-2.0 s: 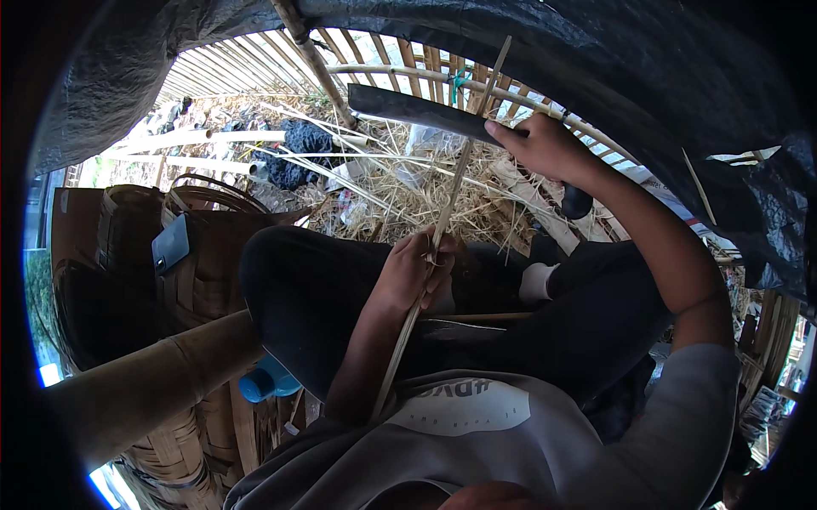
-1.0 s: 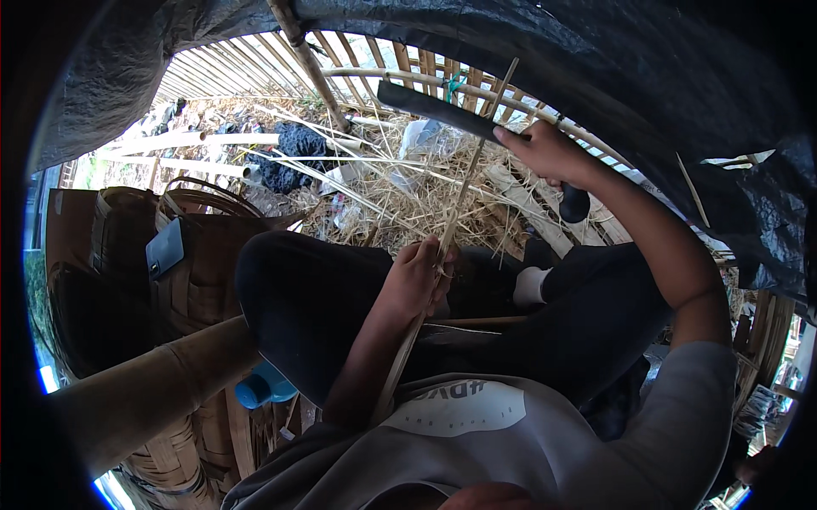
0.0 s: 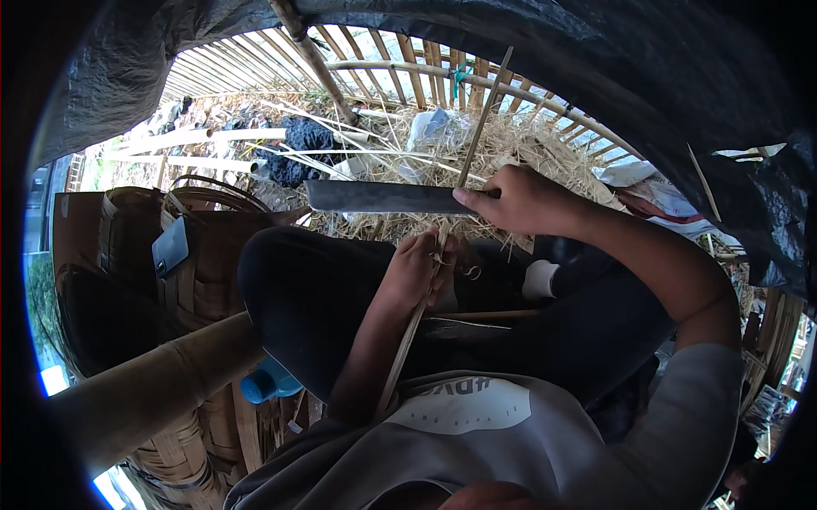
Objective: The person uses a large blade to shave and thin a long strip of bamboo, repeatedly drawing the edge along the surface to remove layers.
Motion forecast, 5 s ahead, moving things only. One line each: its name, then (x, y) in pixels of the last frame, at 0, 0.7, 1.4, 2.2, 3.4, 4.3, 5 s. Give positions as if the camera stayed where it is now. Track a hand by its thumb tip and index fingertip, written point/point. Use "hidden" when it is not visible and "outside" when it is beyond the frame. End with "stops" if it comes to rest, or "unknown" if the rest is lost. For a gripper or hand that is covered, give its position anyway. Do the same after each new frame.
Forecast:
large dark machete: (431, 199) (458, 140) (455, 137) (438, 173) (428, 170) (413, 162) (419, 182)
right hand: (464, 187)/(502, 206) (489, 152)/(526, 185) (480, 155)/(512, 183) (466, 199)/(505, 199) (444, 187)/(493, 199) (452, 172)/(501, 206) (451, 193)/(503, 224)

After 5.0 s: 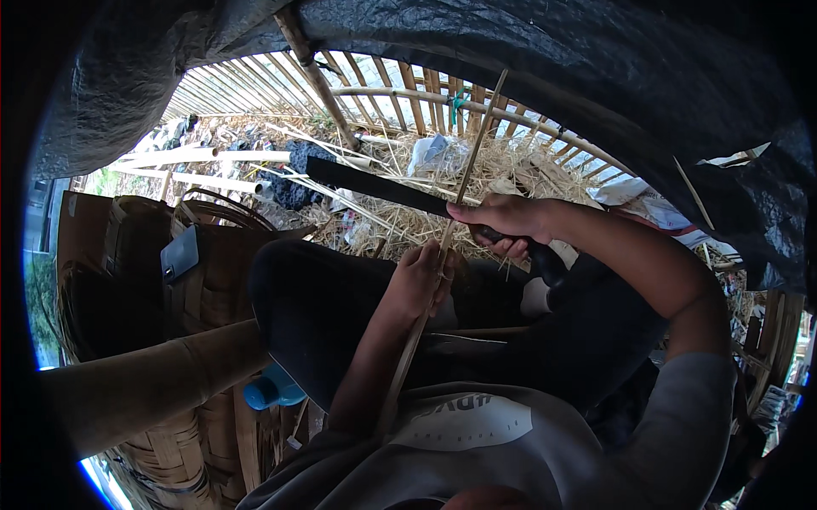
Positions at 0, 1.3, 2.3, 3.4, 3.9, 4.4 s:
large dark machete: (420, 200) (422, 218) (436, 163) (456, 128) (447, 121) (455, 119)
left hand: (431, 237)/(451, 263) (437, 238)/(456, 262) (429, 235)/(444, 234) (451, 254)/(443, 229) (431, 282)/(422, 249) (431, 249)/(436, 264)
right hand: (450, 210)/(498, 238) (447, 219)/(475, 254) (453, 175)/(474, 207) (462, 171)/(483, 171) (452, 159)/(472, 161) (461, 158)/(484, 164)

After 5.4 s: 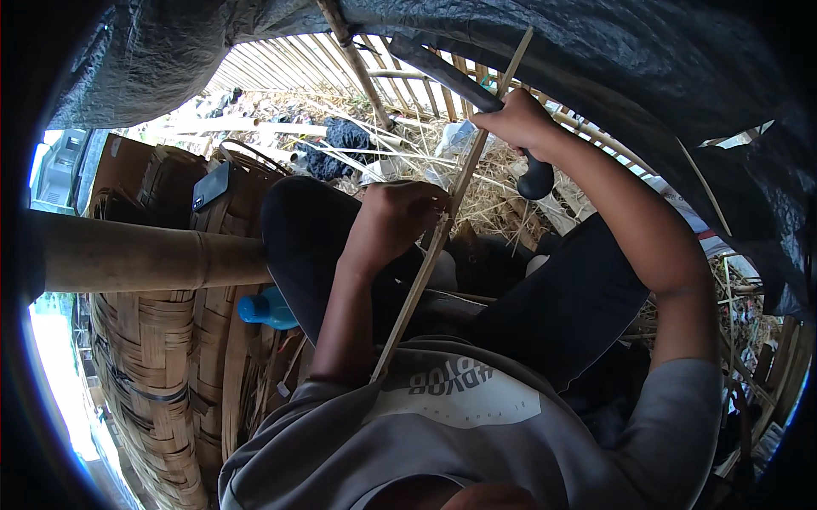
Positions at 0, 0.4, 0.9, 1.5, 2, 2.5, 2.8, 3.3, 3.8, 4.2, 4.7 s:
large dark machete: (472, 91) (474, 83) (467, 74) (474, 93) (436, 149) (445, 132) (430, 163) (443, 165) (446, 164) (451, 168) (456, 168)
long thin bamboo strip: (453, 204) (454, 197) (437, 185) (447, 188) (440, 184) (440, 188) (435, 192) (441, 190) (440, 189) (448, 191) (451, 195)
left hand: (431, 214)/(444, 202) (433, 207)/(449, 249) (428, 197)/(433, 224) (429, 199)/(439, 232) (416, 201)/(429, 231) (416, 200)/(434, 229) (416, 201)/(432, 230) (419, 203)/(433, 231) (416, 201)/(432, 232) (424, 203)/(437, 234) (427, 205)/(439, 236)
right hand: (476, 121)/(495, 129) (479, 115)/(497, 122) (504, 109)/(501, 94) (498, 101)/(530, 115) (468, 149)/(496, 156) (467, 139)/(512, 169) (458, 169)/(493, 183) (450, 188)/(503, 198) (451, 185)/(498, 182) (461, 186)/(493, 182) (469, 182)/(494, 172)

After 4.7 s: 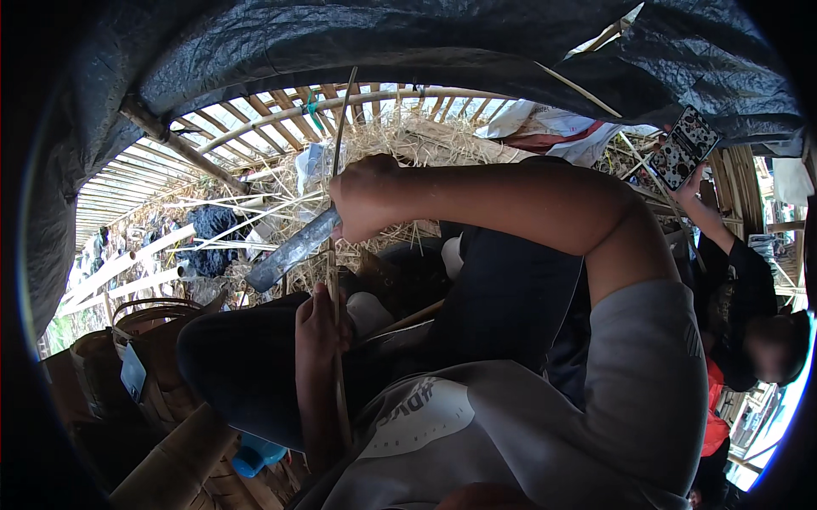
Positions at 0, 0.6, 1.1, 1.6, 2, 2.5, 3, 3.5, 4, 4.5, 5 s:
large dark machete: (320, 228) (307, 234) (305, 241) (303, 245) (298, 252) (300, 247) (298, 244) (309, 241) (279, 244) (295, 249) (299, 239)
long thin bamboo strip: (332, 255) (332, 262) (332, 272) (333, 272) (337, 272) (332, 266) (329, 265) (332, 269) (302, 259) (307, 269) (318, 266)
left hand: (317, 280)/(345, 299) (316, 275)/(347, 296) (318, 279)/(349, 301) (318, 279)/(350, 301) (324, 283)/(354, 305) (316, 279)/(349, 298) (315, 282)/(349, 303) (321, 285)/(351, 308) (291, 285)/(324, 300) (290, 276)/(331, 293) (293, 242)/(318, 291)
right hand: (341, 236)/(360, 207) (332, 226)/(355, 210) (326, 278)/(360, 217) (320, 241)/(371, 221) (314, 236)/(357, 243) (321, 233)/(380, 228) (322, 233)/(373, 254) (343, 230)/(392, 262) (337, 260)/(344, 248) (333, 249)/(345, 201) (332, 245)/(357, 205)

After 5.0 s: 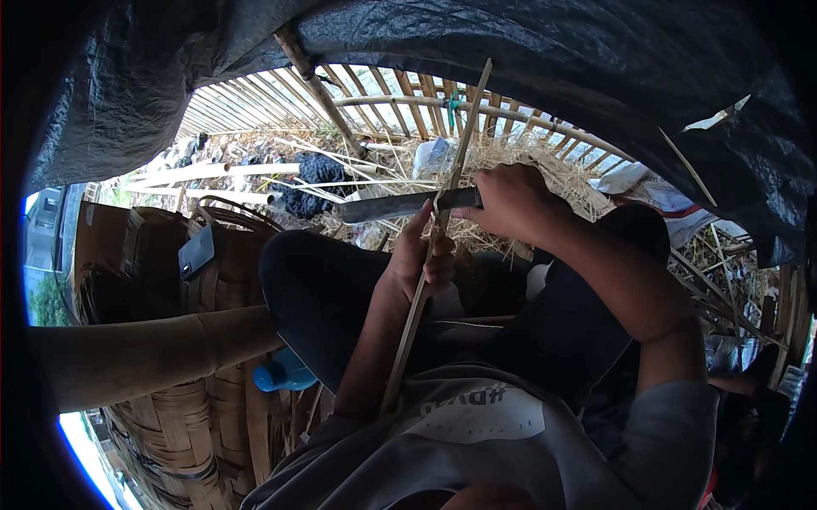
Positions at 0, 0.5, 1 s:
left hand: (423, 202)/(429, 250) (429, 208)/(437, 248) (438, 224)/(456, 247)

